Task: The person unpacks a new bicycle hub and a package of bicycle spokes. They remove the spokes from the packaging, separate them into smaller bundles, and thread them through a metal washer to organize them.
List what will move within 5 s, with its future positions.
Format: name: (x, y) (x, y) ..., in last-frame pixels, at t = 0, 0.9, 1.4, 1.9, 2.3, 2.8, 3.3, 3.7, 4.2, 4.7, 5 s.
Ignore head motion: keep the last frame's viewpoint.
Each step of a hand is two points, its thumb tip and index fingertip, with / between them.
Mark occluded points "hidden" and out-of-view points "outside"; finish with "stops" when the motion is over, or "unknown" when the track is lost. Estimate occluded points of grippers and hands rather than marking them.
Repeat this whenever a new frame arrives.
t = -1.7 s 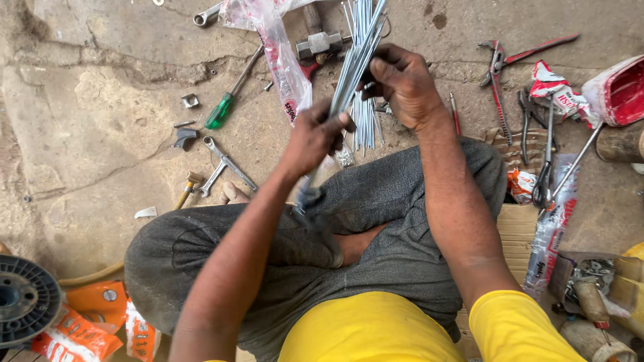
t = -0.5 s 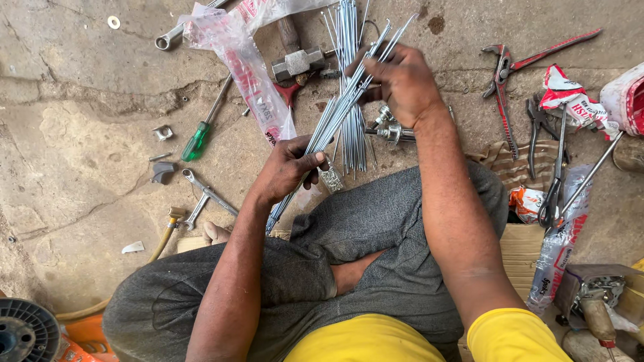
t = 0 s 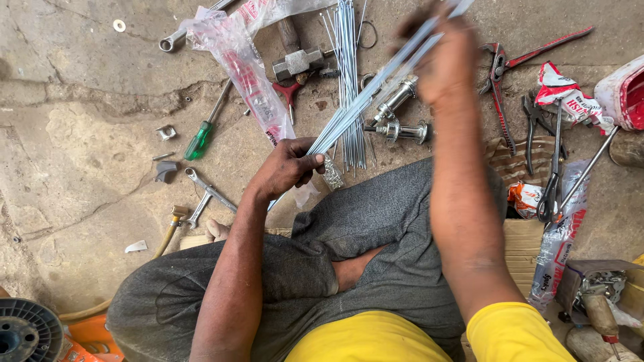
bundle of silver spokes: (327, 136) (286, 124) (293, 127) (304, 135) (311, 135) (313, 134) (320, 130) stops
left hand: (324, 157)/(327, 152) (295, 123)/(298, 112) (302, 126)/(307, 122) (315, 139)/(316, 142) (320, 144)/(321, 144) (312, 140)/(317, 146) (322, 141)/(323, 147) (320, 141)/(322, 147) (321, 141)/(321, 148) (320, 140)/(321, 144) (314, 136)/(321, 143)
right hand: (448, 2)/(422, 13) (367, 67)/(373, 56) (343, 85)/(349, 74) (326, 79)/(335, 70) (391, 24)/(386, 30) (346, 99)/(351, 78) (355, 89)/(356, 73) (391, 45)/(395, 35) (410, 35)/(399, 35) (415, 37)/(418, 28) (385, 56)/(381, 51)

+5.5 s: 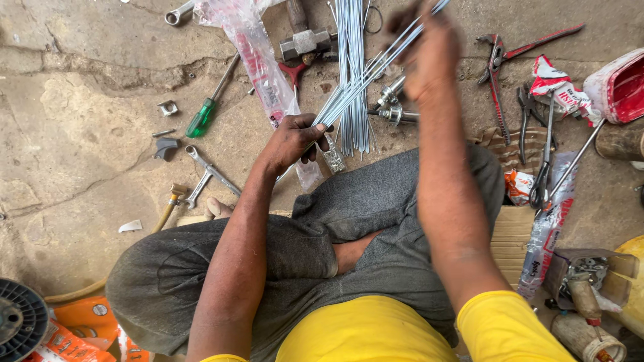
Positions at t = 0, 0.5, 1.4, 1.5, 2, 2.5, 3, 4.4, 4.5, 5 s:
bundle of silver spokes: (326, 116) (304, 117) (302, 116) (301, 116) (304, 117) (304, 119) (300, 118) (235, 102) (259, 105) (294, 109)
left hand: (323, 124)/(327, 132) (311, 112)/(318, 119) (302, 112)/(308, 109) (308, 114)/(308, 110) (311, 119)/(313, 116) (314, 121)/(313, 121) (318, 121)/(308, 120) (215, 79)/(237, 83) (232, 76)/(253, 85) (304, 115)/(293, 100)
right hand: (430, 2)/(411, 10) outside (352, 71)/(362, 53) (351, 72)/(359, 56) (330, 82)/(330, 61) (352, 52)/(346, 53) (428, 9)/(420, 9) (270, 158)/(278, 156) (269, 156)/(270, 147) (284, 135)/(282, 124)

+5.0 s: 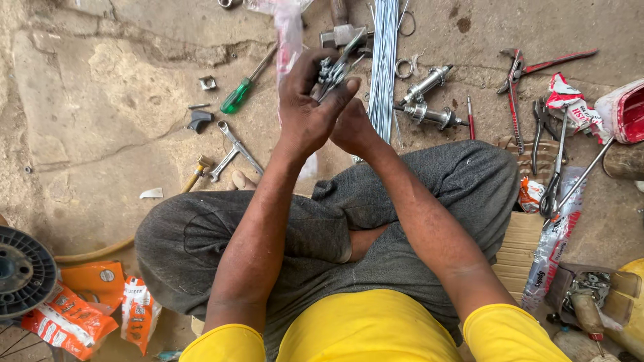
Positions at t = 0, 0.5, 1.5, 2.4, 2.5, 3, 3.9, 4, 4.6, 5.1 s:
bundle of silver spokes: (332, 80) (289, 99) (324, 93) (307, 70) (310, 70) (409, 79) (420, 53) (426, 53) (411, 69) (506, 66)
black rubber band: hidden hidden hidden hidden hidden hidden (374, 99) (378, 103) (365, 114) (289, 92)
left hand: (350, 78)/(339, 65) (244, 87)/(280, 88) (353, 84)/(340, 55) (338, 67)/(329, 61) (337, 69)/(335, 70) (375, 111)/(362, 106) (381, 115)/(378, 103) (382, 111)/(380, 105) (377, 116)/(373, 121) (232, 73)/(228, 64)
right hand: (314, 110)/(313, 100) (350, 89)/(317, 107) (314, 100)/(313, 90) (322, 108)/(316, 105) (336, 105)/(323, 87) (445, 50)/(419, 51) (421, 46)/(403, 51) (431, 38)/(414, 43) (431, 44)/(413, 48) (521, 41)/(508, 46)

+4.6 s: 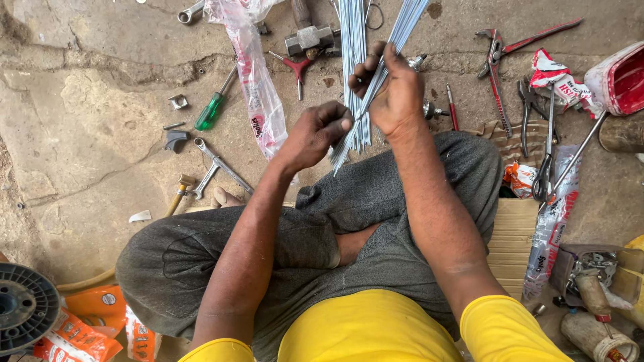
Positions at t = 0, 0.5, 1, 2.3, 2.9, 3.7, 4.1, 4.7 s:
bundle of silver spokes: (380, 72) (478, 59) (368, 61) (351, 58) (383, 44) (394, 154) (391, 162) (359, 147)
silver bicycle hub: (413, 65) (413, 65) (413, 65) (421, 60) (252, 129) (187, 224) (171, 230) (170, 266)
black rubber band: (347, 121) (269, 106) (188, 92) stops
left hand: (352, 123)/(349, 128) (197, 99)/(192, 91) (348, 123)/(346, 123) (409, 73)/(411, 65) (252, 87)/(235, 65) (276, 120)/(270, 103) (278, 124)/(270, 103) (277, 128)/(259, 106)
right hand: (396, 46)/(379, 52) (490, 32)/(477, 39) (352, 75)/(348, 72) (339, 77)/(346, 77) (375, 55)/(367, 51) (335, 145)/(329, 127) (337, 153)/(326, 133) (307, 153)/(307, 132)

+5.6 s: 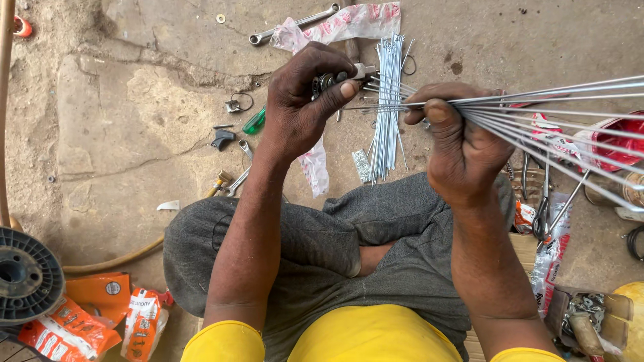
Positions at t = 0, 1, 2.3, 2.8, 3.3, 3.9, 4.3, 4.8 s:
bundle of silver spokes: (498, 113) (468, 123) (491, 103) (531, 180) (515, 172) (500, 181) (502, 175) (515, 173)
silver bicycle hub: (327, 84) (327, 91) (318, 99) (325, 113) (330, 119) stops
left hand: (356, 90)/(350, 78) (353, 95)/(348, 82) (348, 94)/(355, 70) (331, 100)/(345, 76) (339, 112)/(354, 92) stops
right hand: (435, 106)/(425, 97) (389, 121)/(387, 115) (411, 101)/(406, 97) (519, 182)/(493, 144) (484, 175)/(470, 134) (457, 183)/(451, 147) (440, 172)/(427, 140) (445, 171)/(432, 134)

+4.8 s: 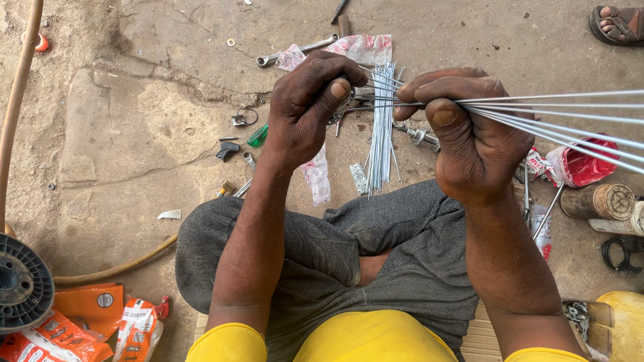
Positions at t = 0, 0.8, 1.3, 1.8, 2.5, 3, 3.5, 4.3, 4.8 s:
bundle of silver spokes: (493, 111) (388, 78) (586, 118) (527, 110) (394, 52) (520, 71) (505, 60) (467, 32) (445, 16)
silver bicycle hub: (342, 96) (326, 82) (340, 64) (337, 71) (333, 75) (341, 81) (338, 83) (329, 83) (331, 83)
left hand: (346, 89)/(359, 78) (344, 75)/(332, 59) (359, 54)/(360, 47) (358, 64)/(361, 53) (353, 65)/(363, 51) (349, 66)/(358, 51) (350, 69)/(360, 52) (350, 72)/(361, 56) (355, 75)/(364, 61)
right hand: (440, 112)/(428, 90) (370, 103)/(370, 98) (555, 116)/(521, 84) (481, 109)/(462, 89) (394, 98)/(402, 101) (488, 78)/(463, 68) (469, 68)/(448, 62) (421, 67)/(414, 80) outside

